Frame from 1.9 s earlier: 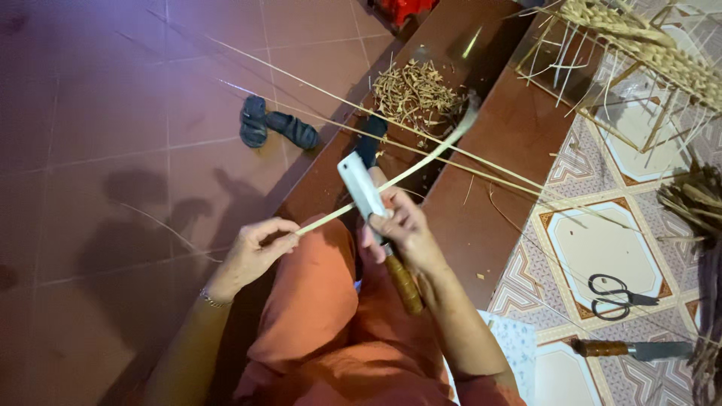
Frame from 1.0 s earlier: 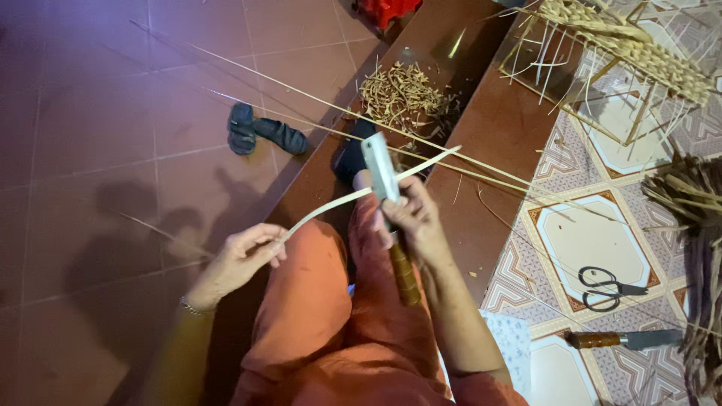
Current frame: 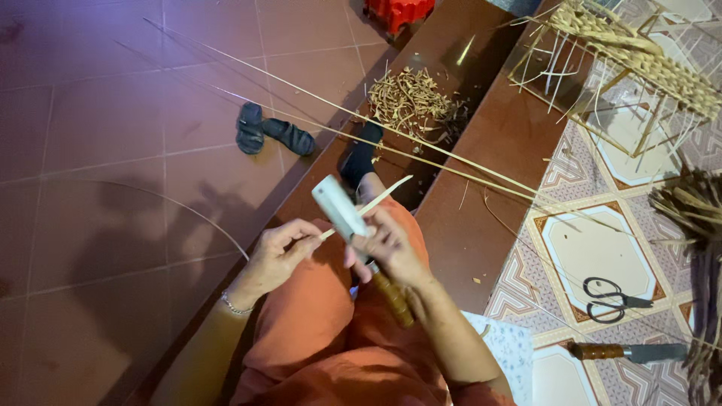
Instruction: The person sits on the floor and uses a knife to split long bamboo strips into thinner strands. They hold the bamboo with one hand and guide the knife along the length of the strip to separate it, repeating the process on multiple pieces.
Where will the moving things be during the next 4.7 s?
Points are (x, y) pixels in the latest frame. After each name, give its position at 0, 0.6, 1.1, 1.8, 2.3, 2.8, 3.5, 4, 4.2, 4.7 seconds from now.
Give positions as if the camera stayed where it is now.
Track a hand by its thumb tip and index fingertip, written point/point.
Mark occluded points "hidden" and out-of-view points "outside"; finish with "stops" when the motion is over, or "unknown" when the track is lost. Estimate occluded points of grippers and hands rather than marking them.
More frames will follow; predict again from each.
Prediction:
cleaver knife with wooden handle: (359, 244) (437, 209) (424, 254) (456, 246) (428, 311) (465, 299) (462, 306) (458, 304) (452, 303) (456, 291)
long thin bamboo strip: (316, 239) (305, 228) (320, 220) (340, 253) (346, 227) (364, 234) (364, 240) (364, 241) (361, 244) (353, 238)
left hand: (316, 242)/(318, 238) (309, 232)/(310, 227) (329, 220)/(325, 219) (404, 246)/(405, 230) (431, 244)/(433, 240) (439, 273)/(446, 264) (438, 285)/(442, 278) (438, 289)/(443, 284) (434, 292)/(434, 284) (424, 265)/(423, 265)
right hand: (354, 239)/(348, 221) (444, 186)/(437, 171) (432, 221)/(411, 207) (434, 236)/(425, 237) (443, 277)/(425, 268) (495, 299)/(451, 261) (487, 312)/(446, 278) (480, 316)/(447, 284) (476, 316)/(445, 286) (482, 289)/(435, 261)

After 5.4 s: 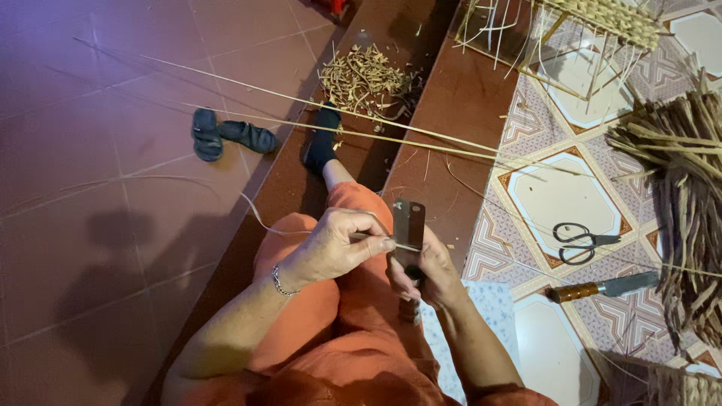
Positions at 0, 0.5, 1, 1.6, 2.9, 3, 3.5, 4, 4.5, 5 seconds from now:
cleaver knife with wooden handle: (408, 250) (417, 245) (411, 248) (400, 268) (464, 221) (473, 205) (413, 276) (397, 245) (428, 186) (432, 174)
long thin bamboo strip: (305, 233) (304, 236) (301, 237) (296, 244) (350, 295) (350, 280) (353, 258) (350, 249) (347, 213) (336, 199)
left hand: (390, 244)/(386, 244) (375, 231)/(374, 231) (378, 232)/(374, 237) (359, 268)/(357, 268) (356, 303)/(310, 290) (351, 284)/(316, 275) (357, 263)/(322, 263) (345, 252)/(327, 253) (338, 212)/(319, 222) (331, 201)/(309, 205)
right hand: (430, 249)/(395, 234) (440, 232)/(390, 225) (434, 244)/(387, 228) (424, 266)/(386, 265) (486, 224)/(429, 241) (497, 201)/(442, 206) (442, 272)/(397, 249) (419, 239)/(395, 246) (446, 167)/(419, 176) (445, 151)/(429, 170)

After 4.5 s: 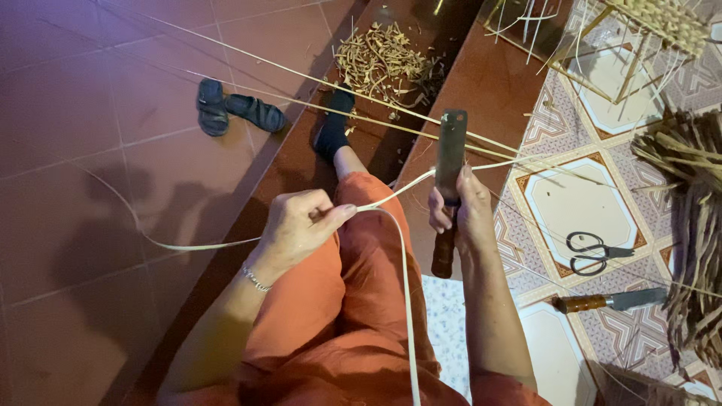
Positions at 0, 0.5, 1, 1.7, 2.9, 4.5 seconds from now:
cleaver knife with wooden handle: (448, 186) (450, 171) (410, 182) (387, 167) (423, 169) hidden
long thin bamboo strip: (359, 209) (346, 190) (372, 165) (371, 159) (350, 154) (302, 360)
left hand: (351, 209)/(329, 217) (341, 192)/(318, 194) (370, 163)/(353, 163) (375, 156)/(362, 157) (366, 145)/(337, 153) (323, 332)/(307, 329)
right hand: (470, 168)/(438, 174) (467, 149)/(447, 167) (426, 167)/(397, 159) (401, 151)/(382, 162) (435, 117)/(409, 136) (283, 191)/(277, 151)

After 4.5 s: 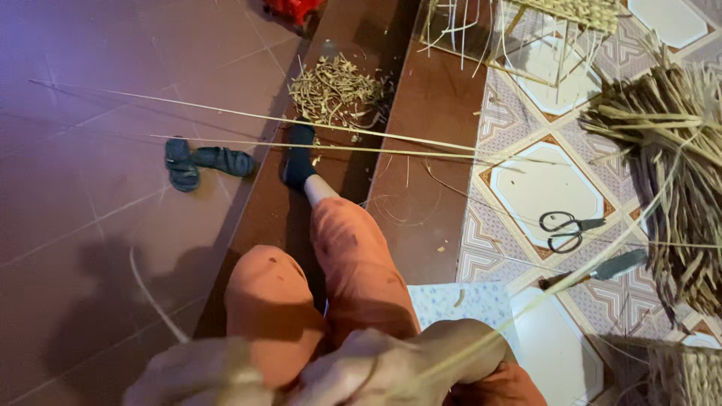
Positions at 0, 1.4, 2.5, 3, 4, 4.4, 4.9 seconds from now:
cleaver knife with wooden handle: hidden (412, 225) (403, 194) (396, 177) (337, 191) (357, 174) (358, 173)
long thin bamboo strip: (282, 395) (331, 237) (310, 217) (307, 204) (320, 191) (299, 183) (282, 183)
left hand: (299, 361)/(283, 362) (328, 241)/(308, 239) (270, 229)/(269, 233) (302, 206)/(291, 212) (325, 184)/(313, 190) (300, 179)/(289, 184) (289, 176)/(267, 183)
right hand: (238, 231)/(229, 193) (433, 216)/(377, 204) (420, 177)/(388, 184) (406, 152)/(386, 161) (342, 179)/(335, 191) (357, 145)/(342, 157) (349, 133)/(335, 149)

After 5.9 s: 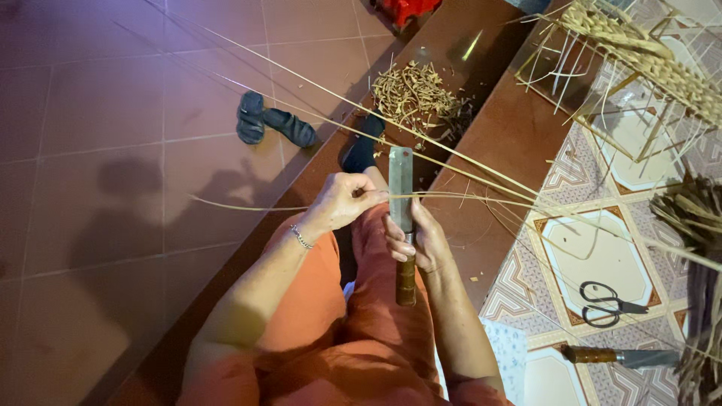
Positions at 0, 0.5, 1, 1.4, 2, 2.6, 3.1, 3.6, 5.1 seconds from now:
cleaver knife with wooden handle: (403, 223) (396, 233) (399, 260) (403, 292) (431, 299) (408, 298) (403, 301) (411, 281) (440, 223)
long thin bamboo strip: (386, 196) (379, 218) (315, 374) (336, 287) (377, 268) (379, 270) (377, 274) (381, 272) (314, 213)
left hand: (385, 195)/(374, 196) (380, 220)/(370, 218) (316, 377)/(306, 377) (322, 278)/(297, 269) (375, 267)/(362, 259) (377, 271)/(365, 265) (375, 270)/(363, 268) (376, 273)/(362, 268) (240, 185)/(245, 185)
right hand: (421, 197)/(393, 205) (414, 227)/(389, 214) (376, 397)/(338, 387) (449, 311)/(411, 296) (460, 305)/(409, 272) (438, 309)/(390, 269) (431, 311)/(391, 294) (436, 288)/(398, 281) (453, 191)/(426, 196)

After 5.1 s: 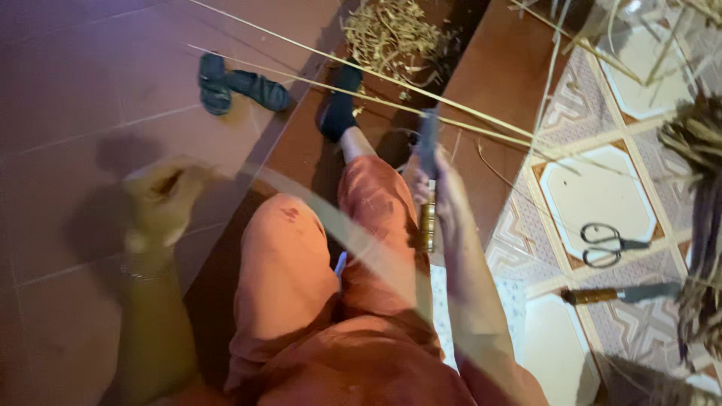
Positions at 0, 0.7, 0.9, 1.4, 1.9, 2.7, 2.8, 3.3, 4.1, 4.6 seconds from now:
cleaver knife with wooden handle: (428, 178) (388, 234) (374, 243) (386, 241) (399, 225) (355, 243) (353, 250) (395, 232) (367, 239) (359, 248)
long thin bamboo strip: (288, 189) (347, 180) (373, 189) (349, 215) (347, 209) (361, 194) (358, 200) (351, 215) (333, 217) (361, 213)
left hand: (198, 171)/(204, 170) (326, 196)/(324, 195) (331, 213)/(327, 211) (309, 239)/(312, 233) (254, 262)/(259, 254) (290, 240)/(305, 226) (316, 240)/(324, 230) (262, 258)/(275, 248) (261, 262)/(273, 238) (307, 245)/(315, 239)
right hand: (438, 142)/(411, 150) (385, 226)/(380, 182) (363, 234)/(357, 201) (379, 230)/(376, 200) (391, 211)/(391, 188) (345, 233)/(345, 210) (342, 240)/(341, 216) (386, 221)/(389, 198) (360, 233)/(362, 206) (354, 239)/(351, 219)

